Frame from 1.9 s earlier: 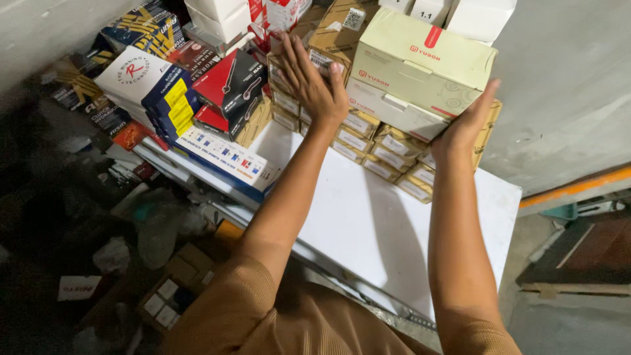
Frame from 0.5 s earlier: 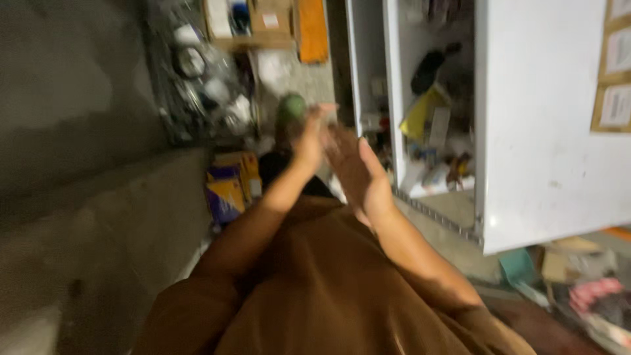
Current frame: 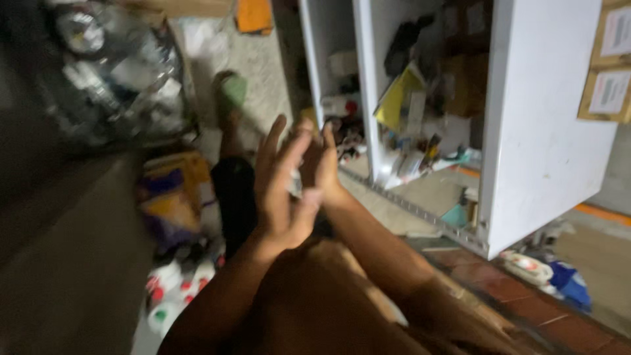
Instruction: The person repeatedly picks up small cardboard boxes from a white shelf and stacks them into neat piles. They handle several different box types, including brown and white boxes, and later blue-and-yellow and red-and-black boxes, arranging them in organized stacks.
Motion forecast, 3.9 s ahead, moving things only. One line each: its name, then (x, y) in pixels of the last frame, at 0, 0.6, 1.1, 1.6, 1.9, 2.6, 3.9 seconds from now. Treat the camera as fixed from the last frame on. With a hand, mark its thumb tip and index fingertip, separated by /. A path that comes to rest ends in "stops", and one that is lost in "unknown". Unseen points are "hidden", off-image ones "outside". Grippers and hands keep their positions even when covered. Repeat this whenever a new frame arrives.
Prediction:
left hand: (308, 182)/(298, 128) (270, 164)/(274, 161) (274, 124)/(284, 124) (270, 93)/(283, 97) (278, 89)/(291, 95) (280, 66)/(298, 79) outside
right hand: (316, 128)/(290, 123) (270, 171)/(260, 176) (274, 132)/(277, 115) (274, 96)/(280, 74) (290, 90)/(299, 73) (280, 67)/(309, 71) outside

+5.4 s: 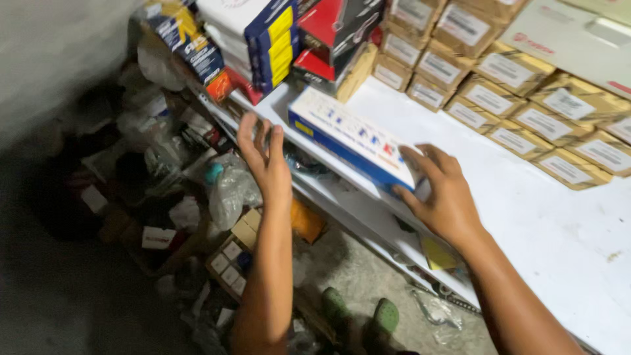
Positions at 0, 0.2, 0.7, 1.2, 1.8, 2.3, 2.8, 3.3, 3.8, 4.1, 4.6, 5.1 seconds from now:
long blue-and-white tool box: (353, 143) (405, 189) outside outside outside outside outside (619, 263) (590, 230) stops
small blue-and-white box with yellow label: (251, 14) (251, 14) (251, 14) (251, 14) (237, 23) (211, 13) (382, 153) (477, 195) outside outside outside outside
small blue-and-white box with yellow label: (264, 43) (264, 43) (264, 43) (264, 43) (254, 51) (234, 56) (407, 167) (511, 209) outside outside outside outside
small blue-and-white box with yellow label: (266, 61) (266, 61) (266, 61) (266, 61) (261, 65) (245, 69) (428, 171) (546, 216) outside outside outside outside
small blue-and-white box with yellow label: (268, 77) (268, 77) (268, 77) (268, 77) (265, 79) (252, 82) (455, 177) (605, 228) outside outside stops
left hand: (282, 136)/(254, 119) (364, 186)/(336, 163) outside/(614, 320) (524, 270)/(505, 231) (212, 30)/(230, 58) (189, 29)/(223, 28) (369, 158)/(386, 143) (483, 205)/(492, 171) outside outside outside outside
right hand: (398, 192)/(406, 150) (456, 244)/(468, 197) outside (602, 254)/outside (517, 244)/(594, 227) (393, 209)/(430, 183) (594, 230)/outside (567, 341)/(592, 284) outside outside outside outside

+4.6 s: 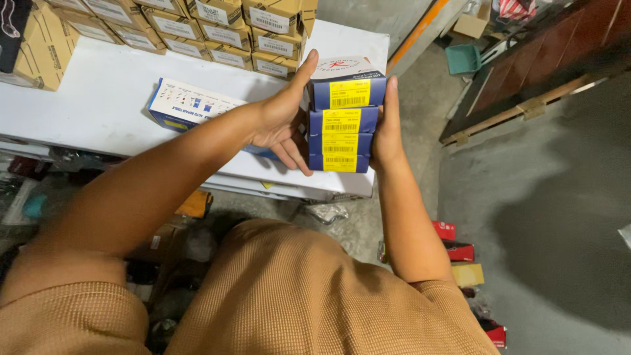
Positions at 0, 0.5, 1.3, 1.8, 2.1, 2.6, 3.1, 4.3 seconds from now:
small blue-and-white box with yellow label: (346, 84) (356, 84) (380, 72) (373, 66) (377, 66) (395, 57) (378, 34) (390, 52)
small blue-and-white box with yellow label: (342, 119) (346, 119) (364, 108) (360, 103) (362, 101) (374, 90) (358, 68) (375, 77)
small blue-and-white box with yellow label: (340, 144) (343, 141) (357, 134) (353, 128) (356, 127) (363, 116) (349, 99) (370, 101)
small blue-and-white box with yellow label: (339, 163) (342, 161) (355, 154) (351, 148) (353, 148) (358, 137) (345, 127) (348, 121)
left hand: (306, 55)/(334, 121) (318, 54)/(336, 124) (328, 80)/(340, 130) (322, 89)/(332, 121) (326, 87)/(334, 121) (334, 79)/(346, 115) (330, 106)/(331, 97) (350, 133)/(351, 102)
right hand: (395, 81)/(349, 72) (392, 95)/(377, 65) (413, 93)/(397, 63) (406, 86)/(389, 57) (409, 86)/(392, 57) (425, 79)/(403, 51) (403, 62)/(380, 36) (410, 72)/(389, 62)

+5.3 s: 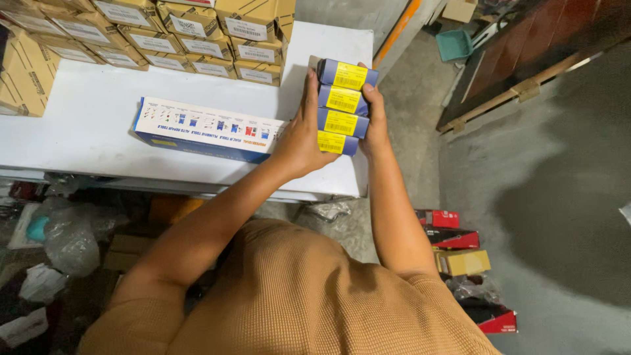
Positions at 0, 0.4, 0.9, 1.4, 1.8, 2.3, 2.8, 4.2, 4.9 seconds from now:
small blue-and-white box with yellow label: (343, 100) (344, 103) (345, 105) (344, 105) (344, 105) (346, 104) (346, 104) (339, 103) (316, 101)
left hand: (343, 150)/(304, 71) (342, 152)/(310, 75) (342, 152)/(309, 77) (341, 152)/(308, 78) (342, 153)/(308, 78) (342, 154)/(311, 79) (341, 154)/(313, 83) (340, 146)/(337, 93) (310, 120)/(308, 85)
right hand: (369, 87)/(357, 67) (375, 89)/(360, 70) (374, 93)/(368, 67) (372, 94)/(368, 67) (372, 93)/(368, 66) (375, 91)/(369, 66) (376, 92)/(368, 67) (373, 83)/(369, 52) (384, 89)/(381, 56)

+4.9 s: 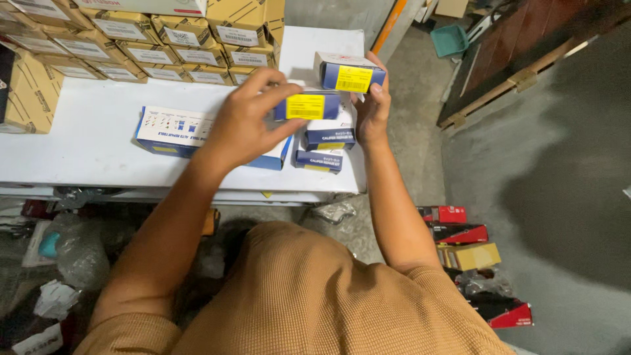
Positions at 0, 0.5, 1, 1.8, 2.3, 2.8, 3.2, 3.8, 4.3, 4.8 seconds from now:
small blue-and-white box with yellow label: (350, 74) (340, 95) (337, 101) (334, 102) (364, 98) (365, 88) (346, 106) (340, 25) outside outside
small blue-and-white box with yellow label: (307, 104) (271, 97) (277, 102) (282, 99) (299, 115) (323, 138) (332, 156) (332, 78) (309, 33) (306, 38)
small blue-and-white box with yellow label: (330, 134) (336, 135) (334, 139) (332, 141) (353, 124) (351, 120) (340, 145) (335, 63) (311, 20) (309, 25)
small blue-and-white box with yellow label: (319, 158) (319, 158) (319, 158) (319, 158) (319, 158) (319, 158) (319, 158) (326, 89) (306, 41) (304, 49)
left hand: (302, 123)/(298, 89) (267, 119)/(260, 85) (275, 125)/(268, 92) (279, 130)/(272, 99) (294, 154)/(292, 131) (316, 163)/(321, 146) (327, 190)/(305, 163) (322, 73)/(307, 76) (296, 15)/(293, 19) (321, 34)/(316, 29)
right hand: (375, 89)/(371, 56) (364, 123)/(362, 68) (362, 137)/(359, 72) (339, 144)/(357, 70) (351, 133)/(387, 77) (344, 132)/(390, 73) (372, 144)/(394, 76) (372, 53)/(355, 32) outside outside

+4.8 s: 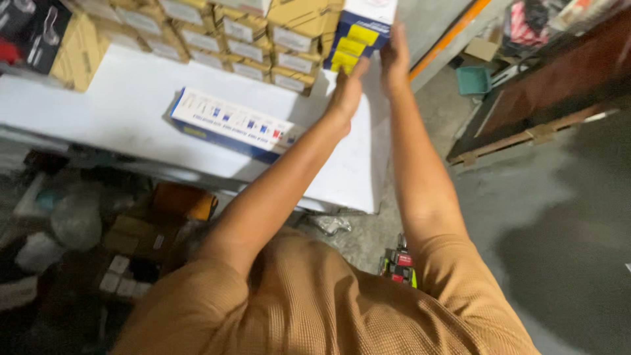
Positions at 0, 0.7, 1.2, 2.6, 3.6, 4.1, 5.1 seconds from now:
long blue-and-white tool box: (242, 125) (283, 143) (386, 135) (340, 105) stops
red-and-black KYB boxes: (32, 32) (32, 32) hidden (8, 14) (239, 131) (273, 138) (266, 134)
brown Toyota parts box: (77, 54) (77, 54) (77, 54) (77, 54) (77, 54) (77, 54) (119, 113)
left hand: (361, 60)/(356, 53) (257, 135)/(223, 113) (387, 125)/(369, 92) outside/(0, 29) (218, 114)/(212, 106) (220, 131)/(225, 118) (117, 151)/(57, 106)
right hand: (405, 14)/outside (317, 176)/(339, 140) (368, 190)/(396, 166) (135, 175)/(132, 155) (252, 140)/(275, 116) (289, 146)/(308, 124) (264, 168)/(300, 115)

